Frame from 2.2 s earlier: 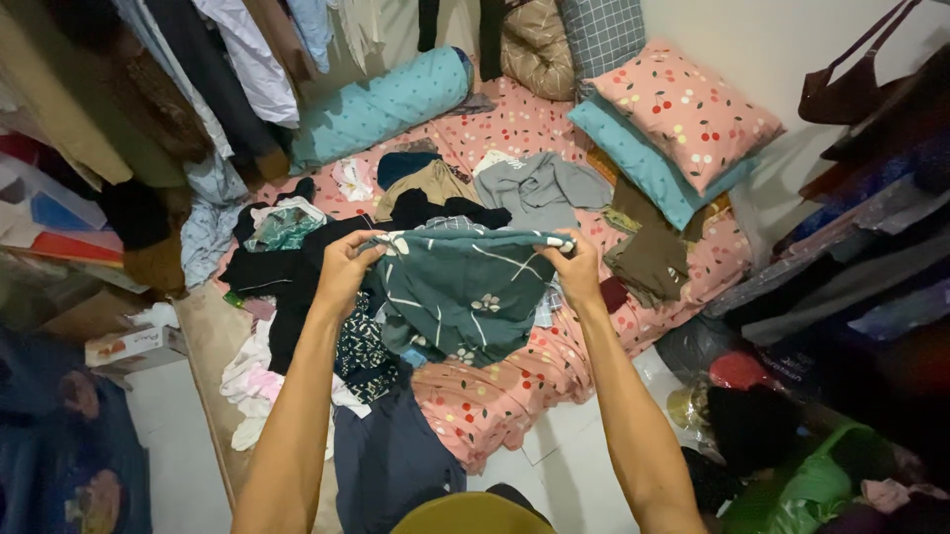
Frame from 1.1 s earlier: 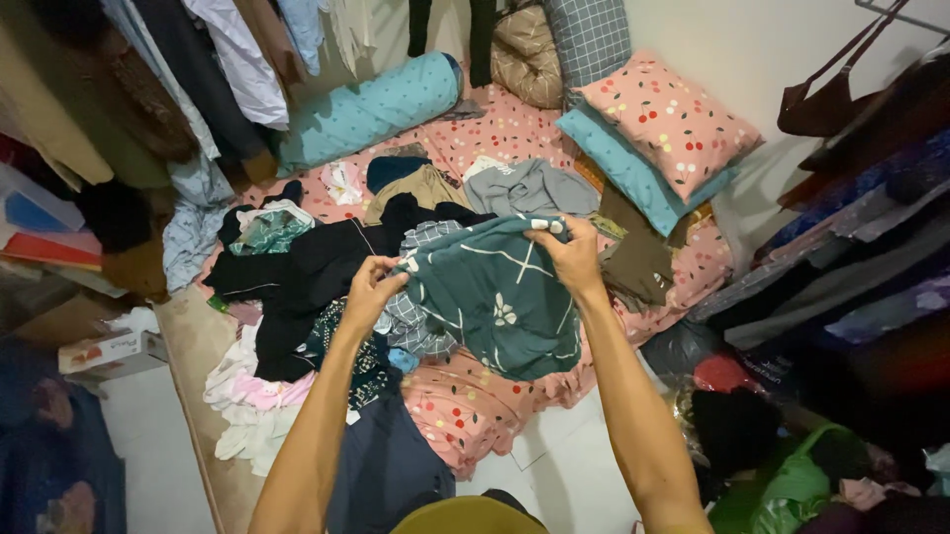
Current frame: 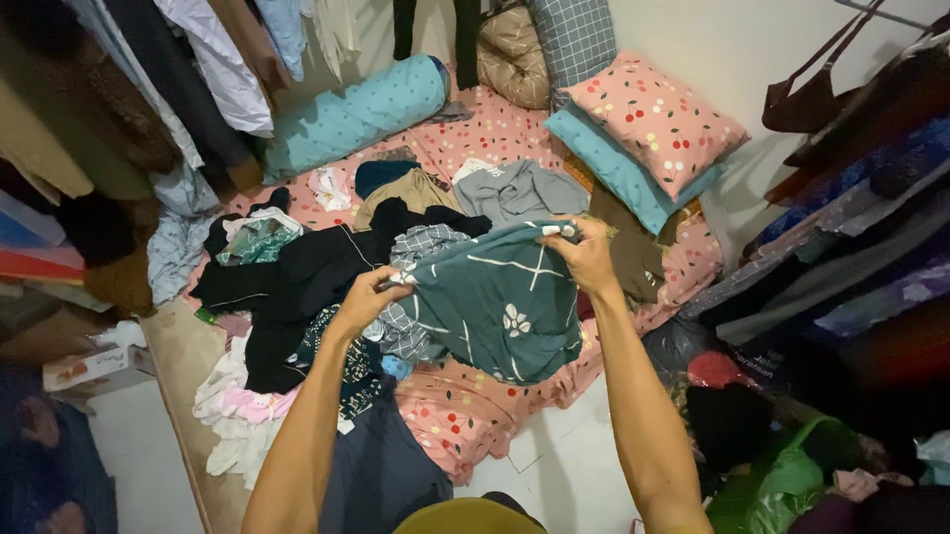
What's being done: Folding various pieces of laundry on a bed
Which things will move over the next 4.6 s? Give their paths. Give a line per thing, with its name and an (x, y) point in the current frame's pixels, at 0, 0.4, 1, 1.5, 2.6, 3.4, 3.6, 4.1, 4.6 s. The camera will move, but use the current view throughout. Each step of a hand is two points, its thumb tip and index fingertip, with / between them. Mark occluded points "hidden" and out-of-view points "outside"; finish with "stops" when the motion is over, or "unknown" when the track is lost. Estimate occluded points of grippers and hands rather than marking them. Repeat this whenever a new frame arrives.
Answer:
dark green floral cloth: (494, 297) (471, 288) (467, 298) (446, 293) (449, 298) (435, 290) (433, 296) (432, 281) (421, 308)
left hand: (409, 294)/(412, 287) (388, 251)/(388, 251) (417, 297)/(412, 272) (400, 282)/(396, 260) (386, 260)/(380, 253) (386, 305)/(382, 263) (379, 297)/(377, 282) (377, 268)/(373, 272) (365, 258)/(370, 257)
right hand: (543, 238)/(542, 230) (537, 235)/(537, 227) (529, 235)/(530, 233) (522, 266)/(539, 270) (520, 246)/(528, 238) (505, 278)/(514, 231) (504, 273)/(521, 236) (513, 245)/(511, 245) (495, 300)/(490, 274)

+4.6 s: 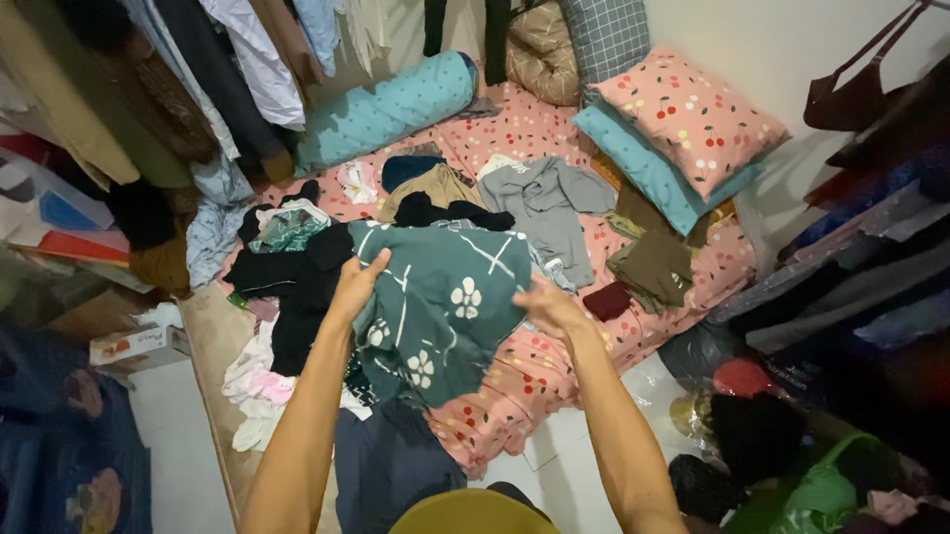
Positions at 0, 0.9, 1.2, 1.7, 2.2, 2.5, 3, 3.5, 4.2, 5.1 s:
dark green floral cloth: (441, 304) (429, 320) (443, 311) (462, 341) (456, 312) (458, 320) (466, 321) (460, 316) (461, 259) (468, 314)
left hand: (387, 253)/(392, 252) (375, 258)/(379, 264) (379, 265)/(385, 269) (400, 295)/(388, 321) (391, 292)/(397, 283) (396, 281)/(397, 294) (411, 312)/(414, 299) (403, 280)/(410, 276) (377, 284)/(375, 266) (391, 299)/(401, 295)
right hand: (515, 299)/(511, 272) (498, 323)/(489, 308) (513, 283)/(503, 281) (519, 284)/(512, 296) (518, 296)/(513, 285) (519, 286)/(515, 283) (527, 282)/(521, 284) (520, 296)/(515, 281) (549, 261)/(548, 265) (550, 269)/(550, 261)

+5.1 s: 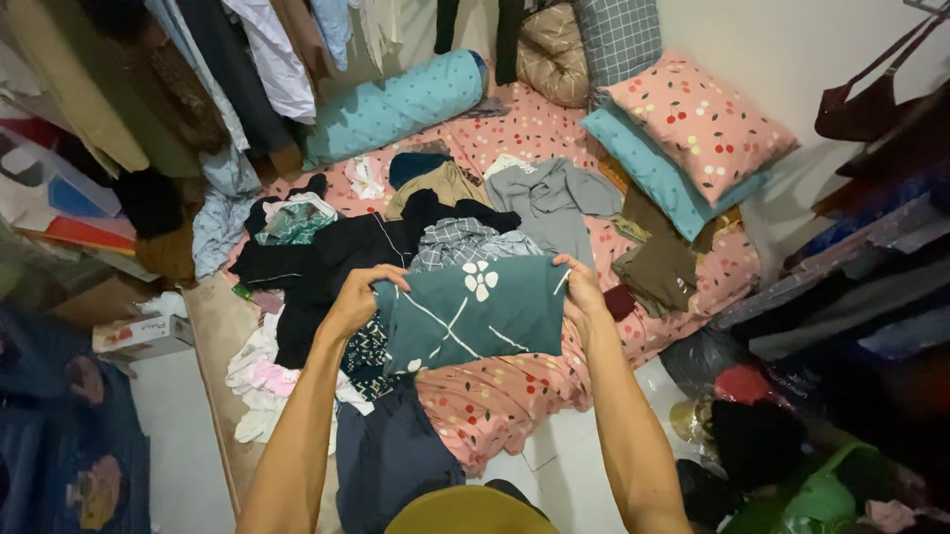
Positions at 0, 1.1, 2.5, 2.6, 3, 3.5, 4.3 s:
dark green floral cloth: (472, 311) (480, 296) (483, 291) (489, 291) (504, 292) (498, 312) (466, 326)
left hand: (395, 295)/(406, 291) (392, 282)/(382, 282) (361, 272)/(407, 259) (380, 265)/(416, 263) (453, 309)/(450, 275) (473, 325)/(474, 309) (450, 303)/(455, 285)
right hand: (555, 269)/(554, 260) (569, 243)/(565, 235) (567, 229)/(563, 226) (564, 229)/(560, 227) (551, 238)/(551, 236) (545, 243)/(543, 234) (538, 256)/(532, 262)

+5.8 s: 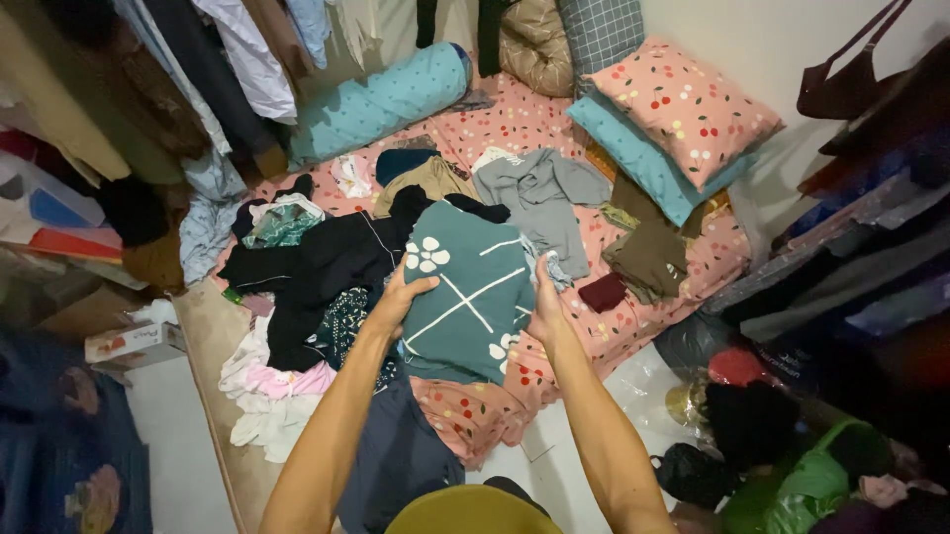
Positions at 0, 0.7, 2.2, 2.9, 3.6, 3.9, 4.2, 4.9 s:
dark green floral cloth: (466, 294) (470, 294) (503, 293) (519, 288) (536, 286) (534, 286) (534, 293) (529, 310)
left hand: (436, 282)/(429, 245) (440, 280)/(432, 245) (480, 286)/(473, 259) (510, 309)/(501, 239) (514, 273)/(520, 263) (520, 267)/(518, 265) (514, 270)/(486, 260) (535, 277)/(488, 264)
right hand: (543, 254)/(497, 267) (538, 264)/(508, 260) (532, 295)/(541, 263) (535, 290)/(532, 259) (611, 261)/(587, 264) (605, 262)/(568, 262) (584, 279)/(557, 277) (569, 289)/(564, 287)

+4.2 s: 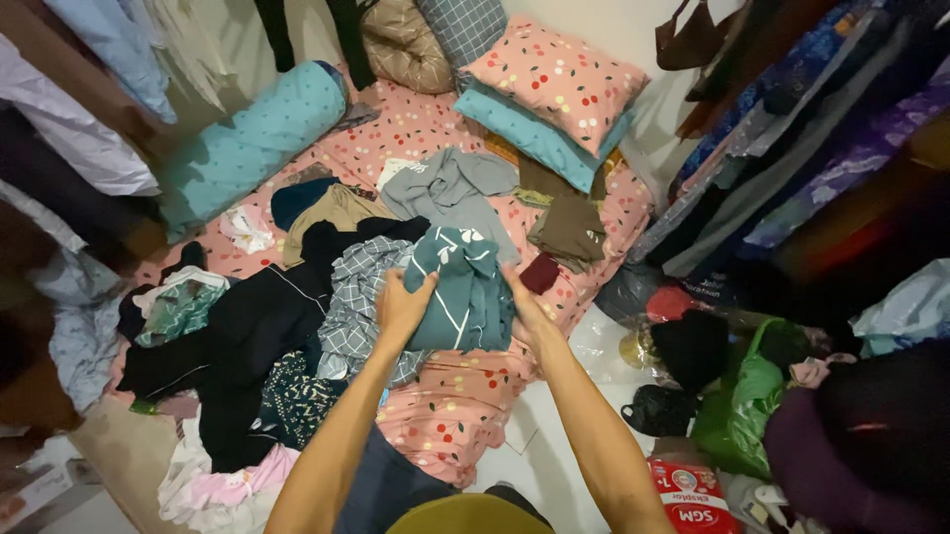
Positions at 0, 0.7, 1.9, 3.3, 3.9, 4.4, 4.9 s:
dark green floral cloth: (462, 292) (461, 311) (463, 311) (516, 327) (582, 312) (588, 253) (585, 202)
left hand: (435, 276)/(404, 273) (457, 278)/(407, 276) (439, 288)/(455, 291) (505, 309)/(503, 305) (557, 296)/(556, 292) (556, 245)/(564, 246) (562, 186)/(564, 192)
right hand: (506, 266)/(479, 269) (493, 280)/(489, 277) (475, 293)/(475, 264) (522, 329)/(542, 293) (612, 330)/(610, 309) (608, 272)/(611, 260) (610, 212)/(612, 203)

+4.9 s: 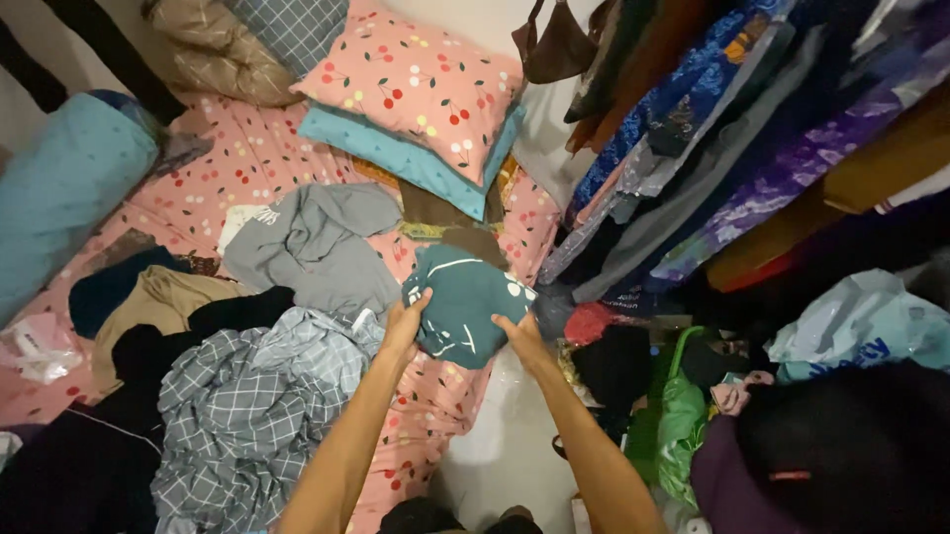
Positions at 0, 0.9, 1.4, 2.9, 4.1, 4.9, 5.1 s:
dark green floral cloth: (463, 304) (479, 303) (482, 315) (462, 344) (435, 355) stops
small folded maroon cloth: (445, 343) (445, 343) (445, 343) (457, 314) (438, 327) stops
left hand: (429, 291)/(436, 291) (447, 297)/(448, 291) (449, 316)/(453, 317) (462, 324)/(470, 324) (453, 341)/(443, 321) (395, 415)/(363, 396) (353, 460)/(313, 446)
right hand: (495, 317)/(498, 297) (510, 299)/(511, 281) (506, 314)/(501, 308) (483, 326)/(476, 321) (458, 346)/(465, 321) (444, 387)/(453, 346) (413, 416)/(417, 368)

